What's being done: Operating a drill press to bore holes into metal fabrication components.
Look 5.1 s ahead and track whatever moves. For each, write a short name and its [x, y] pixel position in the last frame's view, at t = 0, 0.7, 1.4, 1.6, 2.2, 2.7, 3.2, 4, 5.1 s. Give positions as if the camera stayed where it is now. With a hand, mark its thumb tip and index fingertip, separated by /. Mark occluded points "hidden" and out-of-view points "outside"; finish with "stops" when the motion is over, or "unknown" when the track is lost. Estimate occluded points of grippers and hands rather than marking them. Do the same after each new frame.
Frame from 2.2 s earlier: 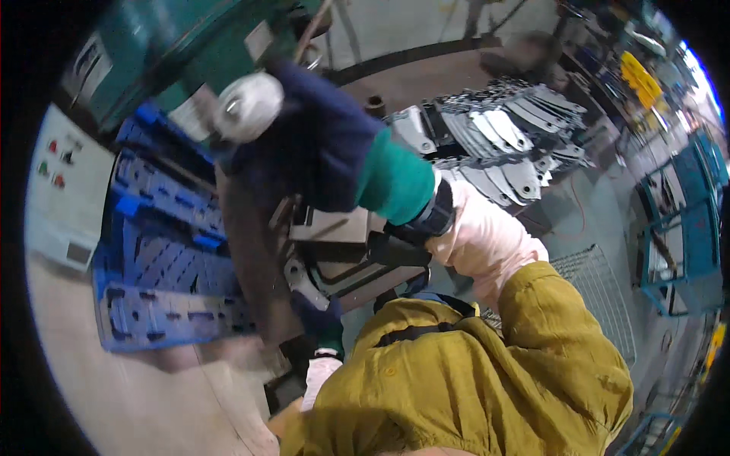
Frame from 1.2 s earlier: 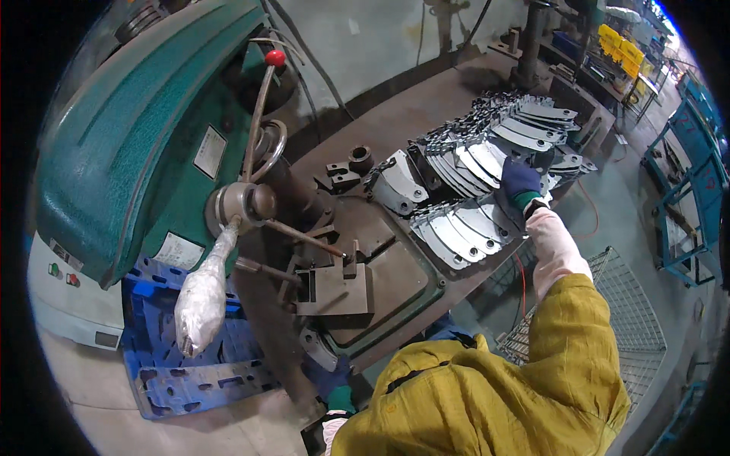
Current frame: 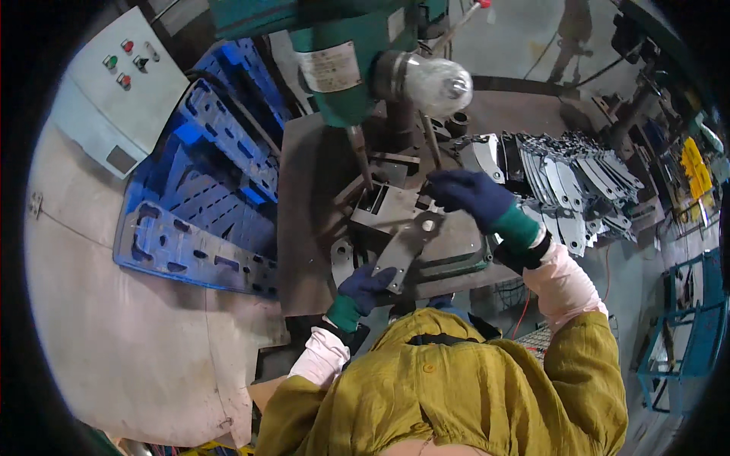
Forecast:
drill press feed handle with white-wrapped grip: [438, 87] [468, 76] [434, 172] [435, 144] [439, 130] [448, 116] [459, 100] [450, 57] [273, 155]
curved metal plate with holes: [405, 249] [366, 218] [366, 216] [366, 216] [363, 216] [362, 217] [364, 218] [359, 223] [345, 270]
left hand: [384, 278]/[388, 260] [370, 228]/[372, 232] [372, 230]/[370, 240] [371, 236]/[369, 242] [366, 228]/[368, 237] [369, 231]/[370, 236] [371, 228]/[374, 232] [359, 230]/[363, 232] [352, 288]/[321, 283]
right hand: [447, 188]/[432, 185] [431, 39]/[366, 70] [406, 167]/[402, 163] [411, 154]/[413, 151] [421, 137]/[425, 124] [431, 120]/[435, 108] [442, 100]/[444, 88] [424, 42]/[361, 61] [516, 155]/[495, 157]

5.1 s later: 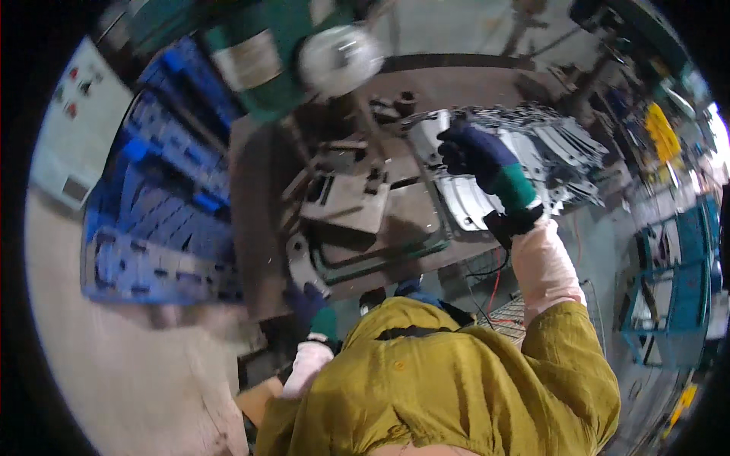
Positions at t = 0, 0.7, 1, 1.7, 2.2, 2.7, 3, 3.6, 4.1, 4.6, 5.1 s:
drill press feed handle with white-wrapped grip: [340, 59] [340, 59] [340, 59] [340, 59] [340, 59] [379, 40] [388, 76] [382, 157] [386, 121] [385, 109] [386, 106]
curved metal plate with holes: hidden [530, 158] [525, 158] [438, 217] [323, 229] [318, 206] [321, 204] [322, 205] [321, 203] [319, 206] [319, 210]
left hand: [314, 283]/[284, 282] [324, 296]/[282, 270] [318, 300]/[284, 270] [379, 267]/[360, 228] [336, 275]/[335, 251] [326, 227]/[322, 216] [327, 217]/[328, 218] [324, 217]/[327, 219] [322, 219]/[325, 223] [328, 232]/[315, 226] [322, 225]/[320, 226]
right hand: [468, 128]/[446, 133] [519, 181]/[539, 166] [534, 179]/[537, 171] [476, 197]/[462, 187] [393, 75]/[329, 111] [341, 18]/[277, 64] [364, 55]/[313, 66] [349, 160]/[349, 152] [360, 137]/[361, 132] [353, 113]/[366, 114] [362, 119]/[363, 106]

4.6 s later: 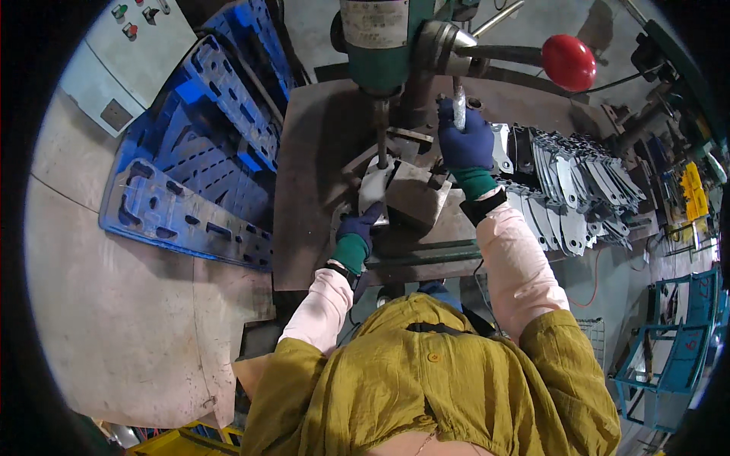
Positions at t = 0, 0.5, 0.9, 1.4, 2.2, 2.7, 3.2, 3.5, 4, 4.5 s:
drill press feed handle with white-wrapped grip: [460, 112] [462, 109] [477, 79] [452, 128] [507, 47] [507, 52] [467, 66] stops
curved metal plate with holes: [373, 189] [374, 192] [376, 191] [378, 186] [322, 234] [342, 241] [340, 239] [339, 238] [332, 238] [350, 222]
curved metal plate with holes: hidden hidden hidden hidden hidden hidden hidden [565, 180] [561, 180] [562, 196]
left hand: [377, 216]/[364, 208] [375, 208]/[371, 209] [373, 202]/[371, 203] [375, 198]/[372, 205] [329, 268]/[318, 252] [346, 266]/[326, 253] [342, 253]/[326, 248] [354, 245]/[324, 230] [351, 246]/[316, 232] [372, 225]/[348, 209]
right hand: [441, 107]/[450, 111] [446, 115]/[448, 103] [467, 75]/[475, 68] [439, 144]/[435, 137] [513, 13]/[444, 15] [510, 10]/[447, 6] [515, 163]/[498, 159] [563, 191]/[578, 189] [567, 199]/[574, 186] [580, 194]/[574, 197]

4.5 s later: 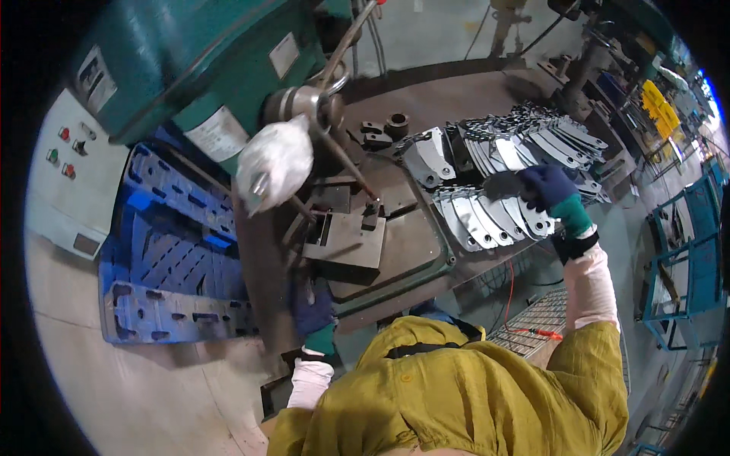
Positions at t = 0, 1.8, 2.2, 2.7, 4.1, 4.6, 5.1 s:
drill press feed handle with white-wrapped grip: [275, 163] [367, 220] [370, 162] [367, 144] [359, 158] [336, 95] [311, 110]
curved metal plate with holes: [505, 185] [316, 246] [322, 242] [319, 245] [319, 244] [317, 252] [280, 308]
left hand: [324, 282]/[300, 272] [332, 264]/[333, 264] [333, 261]/[331, 268] [327, 257]/[328, 270] [325, 255]/[323, 265] [313, 261]/[321, 260] [288, 318]/[276, 317]
right hand: [524, 175]/[520, 180] [338, 250]/[309, 233] [337, 186]/[342, 178] [344, 162]/[346, 142] [342, 188]/[334, 178] [286, 83]/[221, 141] [408, 138]/[377, 161]

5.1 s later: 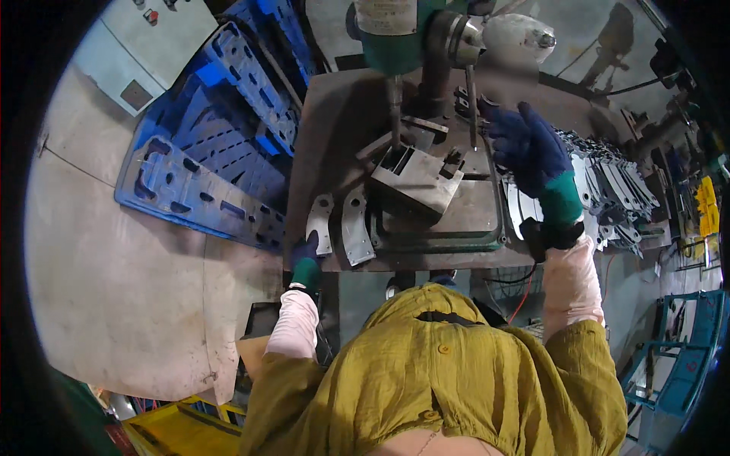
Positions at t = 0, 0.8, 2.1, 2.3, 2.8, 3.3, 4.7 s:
drill press feed handle with white-wrapped grip: [516, 41] [516, 41] [516, 41] [516, 41] [516, 51] [481, 150] [486, 104]
curved metal plate with holes: [319, 223] [332, 221] stops
curved metal plate with holes: hidden [582, 182] [435, 211] [405, 199] [395, 176] stops
left hand: [323, 236]/[310, 232] [325, 233]/[311, 225] [411, 232]/[421, 229] [393, 228]/[394, 220] [394, 189]/[397, 195] [397, 185]/[400, 190] [394, 186]/[395, 189]
right hand: [536, 112]/[503, 116] [578, 203]/[595, 199] [479, 194]/[466, 166] [467, 166]/[460, 136] [525, 15]/[464, 20] [476, 101]/[445, 96] [471, 103]/[476, 89]

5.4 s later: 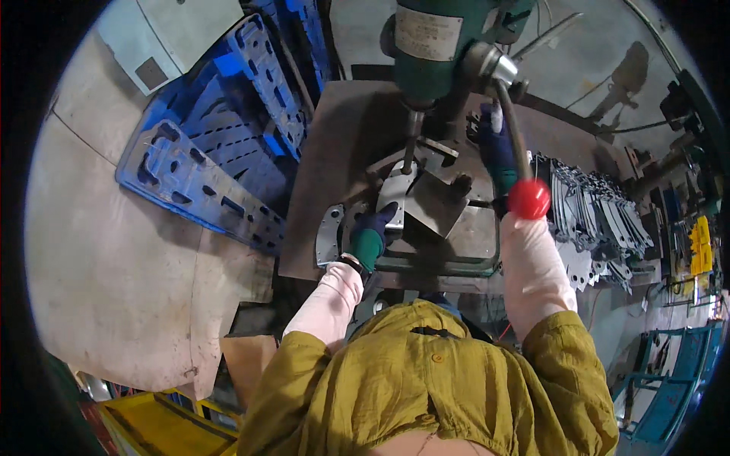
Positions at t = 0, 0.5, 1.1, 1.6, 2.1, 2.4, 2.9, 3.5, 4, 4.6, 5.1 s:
drill press feed handle with white-wrapped grip: [496, 119] [478, 179] [550, 89] [537, 89] [539, 89] [539, 89] [539, 89] [539, 89] [539, 89] [549, 92] [530, 112]
curved metal plate with holes: [392, 195] [388, 195] [309, 222] [320, 233] [316, 233] [314, 232] [311, 232] [317, 235] [324, 238] stops
curved metal plate with holes: hidden hidden hidden hidden hidden [563, 211] [559, 208] [575, 181] [440, 237] [386, 201] [387, 194]
left hand: [392, 204]/[389, 213] [385, 201]/[390, 209] [310, 247]/[303, 235] [320, 253]/[305, 243] [327, 250]/[299, 241] [324, 248]/[299, 237] [306, 242]/[284, 233] [347, 212]/[337, 193] [408, 261]/[418, 251] [387, 217]/[385, 218] [388, 201]/[391, 210]
right hand: [484, 119]/[487, 116] [482, 128]/[440, 126] [560, 53]/[480, 34] [542, 56]/[466, 50] [546, 204]/[558, 203] [555, 233]/[573, 224] [560, 224]/[562, 225] [579, 197]/[577, 196] [482, 214]/[467, 209] [567, 49]/[494, 36] [535, 65]/[468, 66]

